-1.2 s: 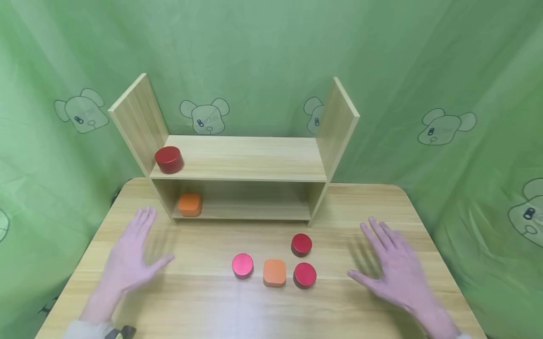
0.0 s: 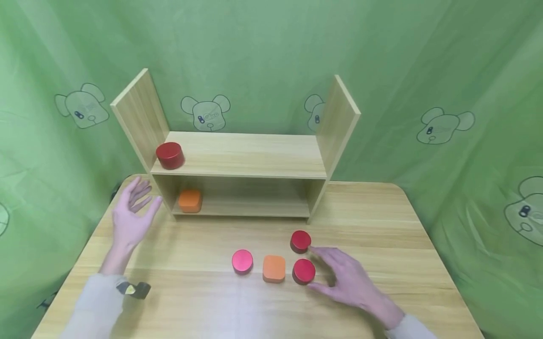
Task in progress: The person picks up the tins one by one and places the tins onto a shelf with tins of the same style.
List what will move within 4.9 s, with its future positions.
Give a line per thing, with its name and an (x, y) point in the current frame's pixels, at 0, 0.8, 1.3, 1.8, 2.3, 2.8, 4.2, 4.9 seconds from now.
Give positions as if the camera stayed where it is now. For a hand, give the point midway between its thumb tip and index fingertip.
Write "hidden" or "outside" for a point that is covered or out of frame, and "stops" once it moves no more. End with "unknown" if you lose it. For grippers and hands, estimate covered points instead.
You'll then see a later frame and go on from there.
round red tin: (304, 271) (304, 271) (305, 271) (304, 264) (294, 248) (274, 234) (220, 177) (201, 158)
right hand: (321, 265) (315, 268) (315, 270) (315, 262) (303, 247) (286, 233) (232, 178) (214, 160)

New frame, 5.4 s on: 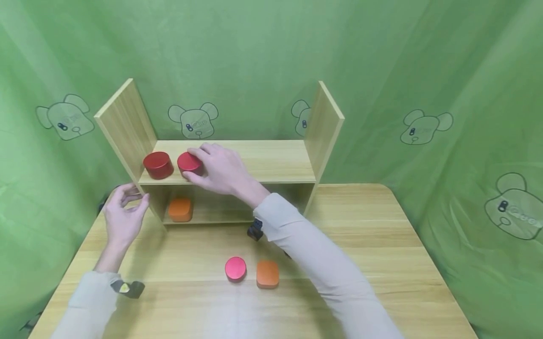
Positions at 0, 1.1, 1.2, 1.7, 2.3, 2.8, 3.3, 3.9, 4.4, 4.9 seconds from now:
right hand: (202, 163) (216, 164) (219, 166) (240, 185) (268, 211) (289, 228) (302, 238) (305, 244) stops

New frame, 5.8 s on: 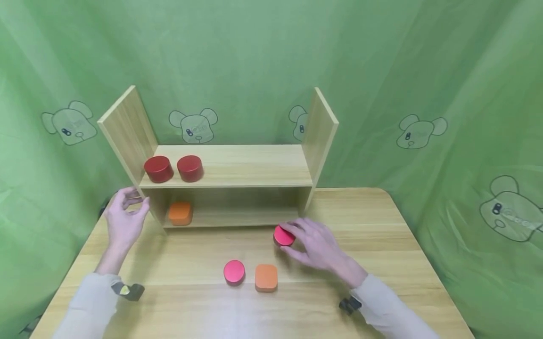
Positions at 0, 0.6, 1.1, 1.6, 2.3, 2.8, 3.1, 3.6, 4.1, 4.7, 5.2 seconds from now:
round red tin: (284, 235) (272, 222) (258, 210) (241, 194) (222, 175) (218, 170) stops
right hand: (294, 235) (282, 221) (268, 210) (251, 194) (232, 176) (228, 170) (229, 169) (229, 168) (234, 166) (250, 176) (258, 195)

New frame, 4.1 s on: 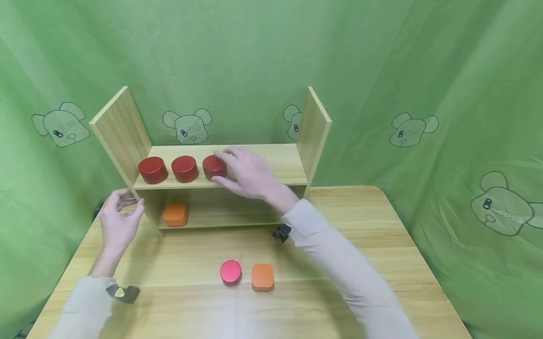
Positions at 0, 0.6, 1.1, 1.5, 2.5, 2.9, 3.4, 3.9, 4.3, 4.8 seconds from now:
square orange tin: (262, 277) (262, 277) (262, 277) (262, 277) (262, 277) (262, 277) (262, 277) (263, 277) (261, 271) (253, 259)
right hand: (229, 166) (245, 175) (253, 194) (254, 219) (270, 266) (272, 274) (276, 275) (276, 274) (275, 268) (267, 257)

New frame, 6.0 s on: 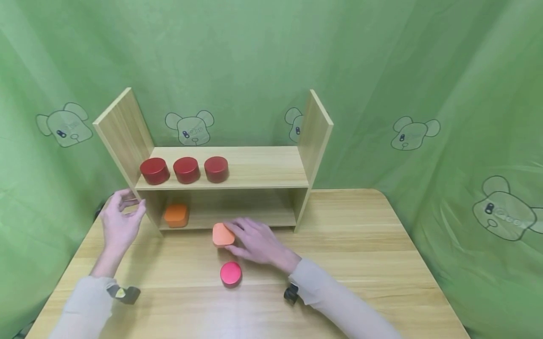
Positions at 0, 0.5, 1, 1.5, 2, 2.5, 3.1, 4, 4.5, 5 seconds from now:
square orange tin: (224, 234) (212, 228) (206, 221) (205, 219) stops
right hand: (239, 234) (228, 227) (222, 220) (221, 218) (219, 216) (219, 214) (224, 216) (237, 235) (241, 256) (244, 272)

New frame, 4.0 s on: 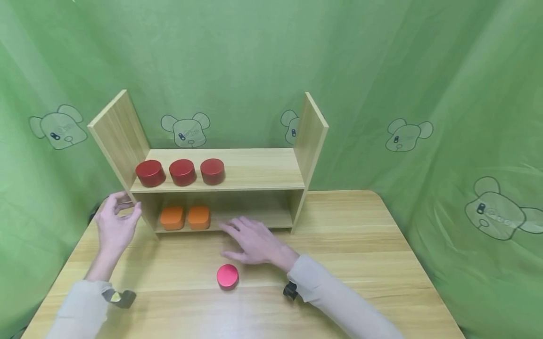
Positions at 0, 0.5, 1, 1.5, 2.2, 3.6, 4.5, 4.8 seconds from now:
round red tin: (227, 277) (227, 277) (227, 277) (227, 278) (230, 279) (237, 241) (239, 204) (240, 195)
right hand: (234, 237) (238, 258) (240, 274) (238, 277) (242, 277) (251, 242) (251, 205) (251, 196)

